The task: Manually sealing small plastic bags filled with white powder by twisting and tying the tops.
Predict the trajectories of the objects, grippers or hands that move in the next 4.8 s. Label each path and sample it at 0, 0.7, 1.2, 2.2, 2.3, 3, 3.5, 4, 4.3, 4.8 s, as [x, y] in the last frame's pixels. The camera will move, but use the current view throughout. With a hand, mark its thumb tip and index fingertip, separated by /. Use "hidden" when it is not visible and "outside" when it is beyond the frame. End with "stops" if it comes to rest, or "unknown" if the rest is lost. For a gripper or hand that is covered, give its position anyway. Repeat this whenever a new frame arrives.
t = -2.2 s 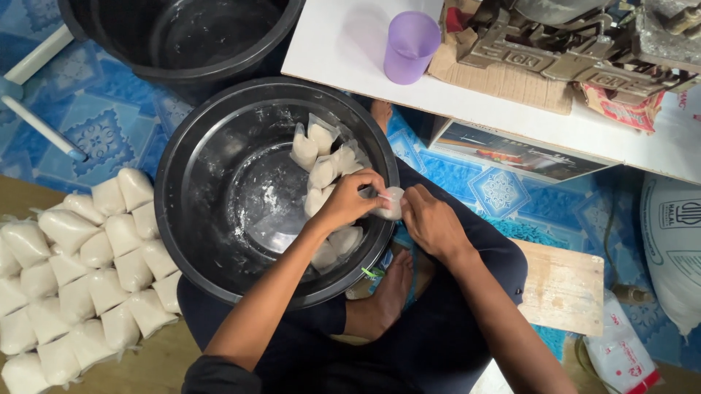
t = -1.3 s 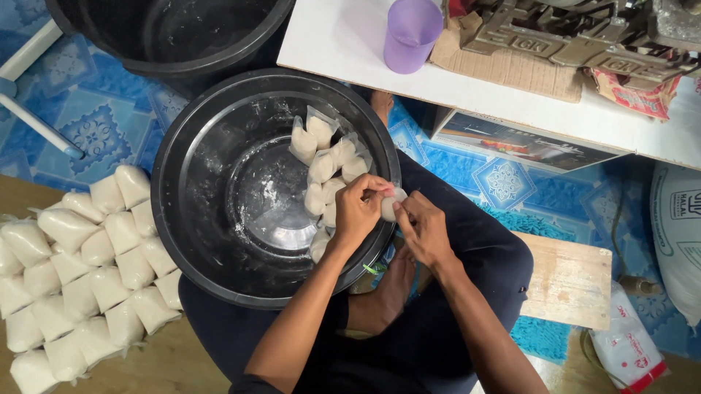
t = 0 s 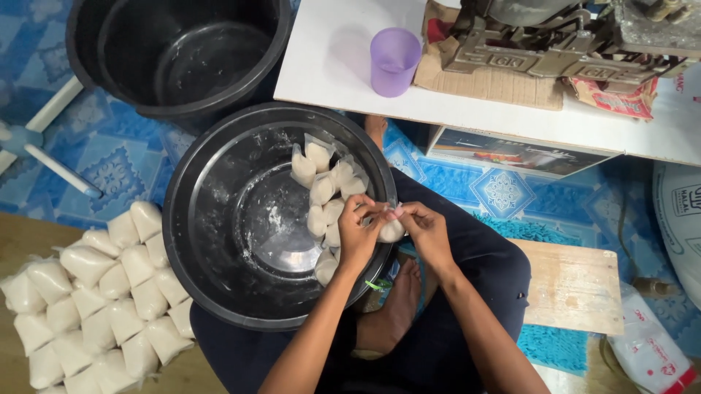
left hand: [396, 213]/[377, 205] [390, 217]/[396, 214] [389, 215]/[381, 197] [389, 212]/[377, 193] [391, 214]/[380, 194] [387, 209]/[396, 211] [389, 210]/[386, 214] [385, 205]/[384, 206] [398, 211]/[393, 203] [394, 203]/[389, 208]
right hand: [396, 209]/[393, 218] [392, 212]/[392, 207] [388, 221]/[393, 206] [393, 215]/[394, 209] [395, 213]/[395, 210] [396, 229]/[393, 228] [396, 220]/[394, 216] [398, 222]/[401, 213] [398, 222]/[400, 222] [398, 220]/[402, 230]

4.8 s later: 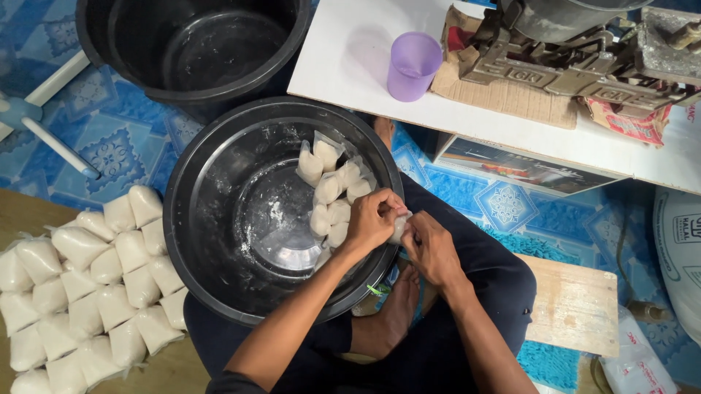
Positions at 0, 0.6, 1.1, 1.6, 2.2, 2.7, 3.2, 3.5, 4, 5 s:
small plastic bag of white powder: [399, 228] [393, 224] [400, 224] [395, 225] [346, 193] [358, 225] [326, 186] [335, 219] [244, 269] [123, 261]
left hand: [404, 208]/[399, 212] [391, 205]/[381, 208] [276, 206]/[287, 198] [243, 273]/[244, 270] [249, 276]/[249, 274] [250, 275]/[249, 274] [249, 275]/[249, 276] [214, 288]/[223, 285] outside outside
right hand: [408, 226]/[411, 237] [394, 248]/[418, 209] [387, 251]/[406, 210] [373, 270]/[392, 209] [324, 270]/[268, 282] [335, 268]/[361, 210] [313, 212]/[255, 234] [303, 270]/[333, 209] [212, 301]/[226, 265] [71, 262]/[133, 241]

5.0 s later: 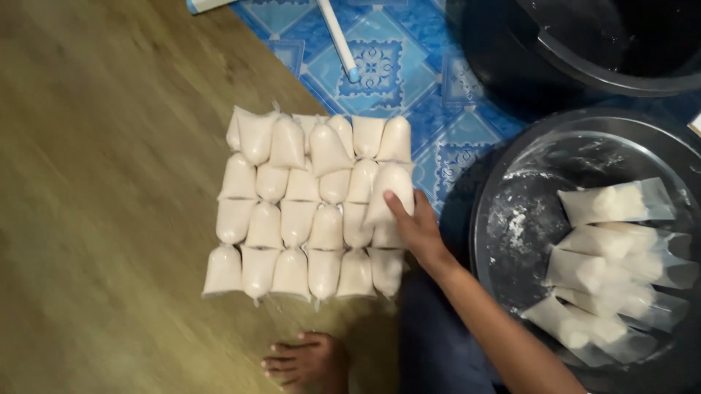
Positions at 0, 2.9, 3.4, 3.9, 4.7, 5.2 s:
small plastic bag of white powder: [390, 204] [355, 142] stops
small plastic bag of white powder: [597, 206] [597, 206] [607, 203] outside outside outside
right hand: [389, 192]/[418, 191] [648, 221]/[664, 205] [632, 215]/[627, 211] outside outside outside

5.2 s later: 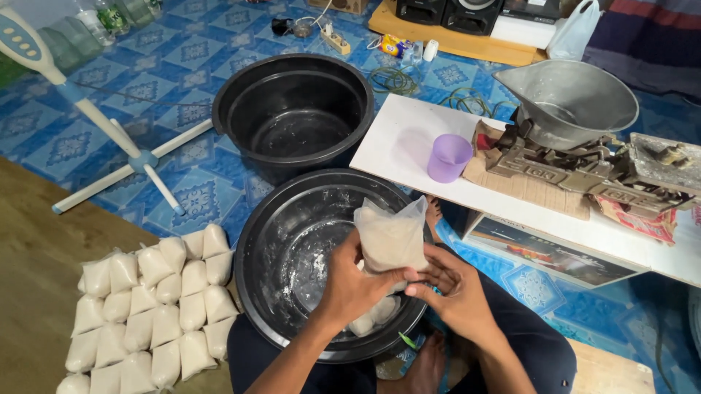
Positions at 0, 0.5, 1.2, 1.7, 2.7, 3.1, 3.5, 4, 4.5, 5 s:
small plastic bag of white powder: [391, 240] [393, 227] [411, 222] [417, 215] [387, 231] [395, 236] [387, 233] [381, 231] [373, 239] [375, 261]
left hand: [414, 276]/[387, 237] [413, 271]/[396, 209] [411, 275]/[375, 184] [386, 257]/[370, 246] [388, 254]/[374, 230] [366, 248]/[360, 222] [364, 251]/[362, 214] [382, 252]/[371, 223] [388, 271]/[376, 236] [392, 294]/[380, 245]
right hand: [407, 290]/[414, 245] [413, 266]/[414, 252] [404, 253]/[405, 226] [411, 244]/[411, 218] [401, 257]/[400, 212] [416, 238]/[411, 216] [406, 234]/[403, 214] [392, 257]/[394, 220] [413, 251]/[418, 194] [397, 251]/[392, 246]

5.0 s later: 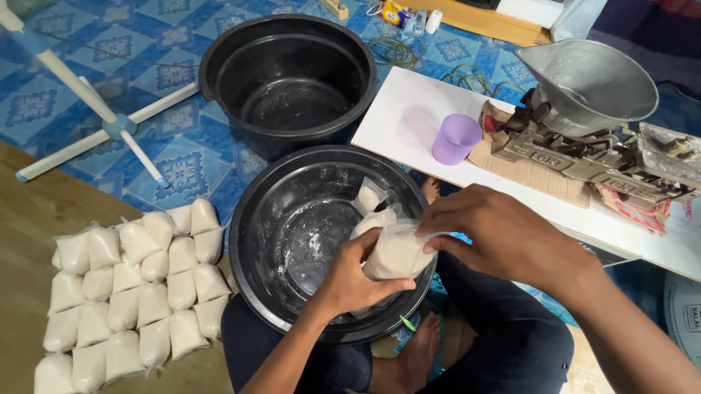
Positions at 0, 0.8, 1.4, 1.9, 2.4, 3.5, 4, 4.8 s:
small plastic bag of white powder: [399, 253] [399, 267] [404, 275] [409, 288] [409, 290] [405, 305] [412, 314] [430, 259]
left hand: [414, 287]/[399, 234] [423, 294]/[420, 244] [422, 298]/[410, 265] [423, 310]/[416, 273] [423, 315]/[418, 281] [409, 334]/[403, 304] [416, 340]/[416, 305] [438, 303]/[413, 231]
right hand: [426, 244]/[418, 238] [431, 258]/[430, 264] [455, 310]/[432, 215] [433, 312]/[446, 286] [426, 327]/[443, 282] [431, 320]/[473, 315] [448, 325]/[488, 324] [427, 255]/[461, 293]

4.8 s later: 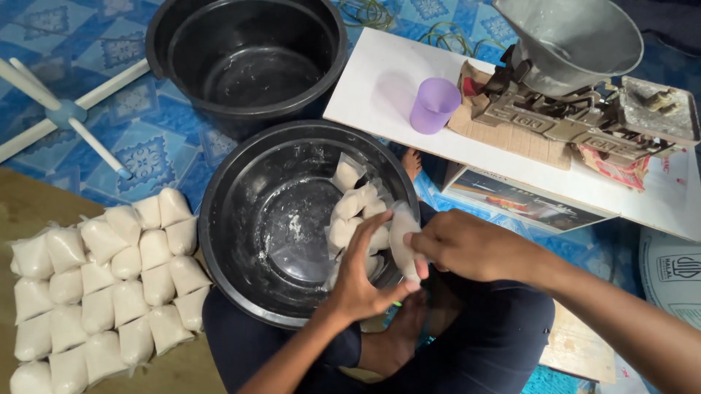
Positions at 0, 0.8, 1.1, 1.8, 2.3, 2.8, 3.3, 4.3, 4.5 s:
small plastic bag of white powder: [405, 243] [388, 234] [386, 236] [396, 240] [397, 249] [388, 238] [370, 222] [386, 250] [393, 269]
left hand: [416, 287]/[387, 212] [405, 257]/[392, 236] [411, 260]/[387, 240] [412, 262]/[401, 237] [410, 272]/[397, 252] [400, 262]/[390, 236] [392, 254]/[389, 216] [403, 277]/[394, 248] [406, 289]/[408, 264]
right hand: [402, 240]/[439, 277] [458, 189]/[422, 197] [414, 239]/[416, 199] [424, 225]/[427, 203] [412, 222]/[412, 222] [406, 220]/[401, 213] [380, 207]/[376, 200] [422, 260]/[424, 215] [427, 306]/[429, 251]

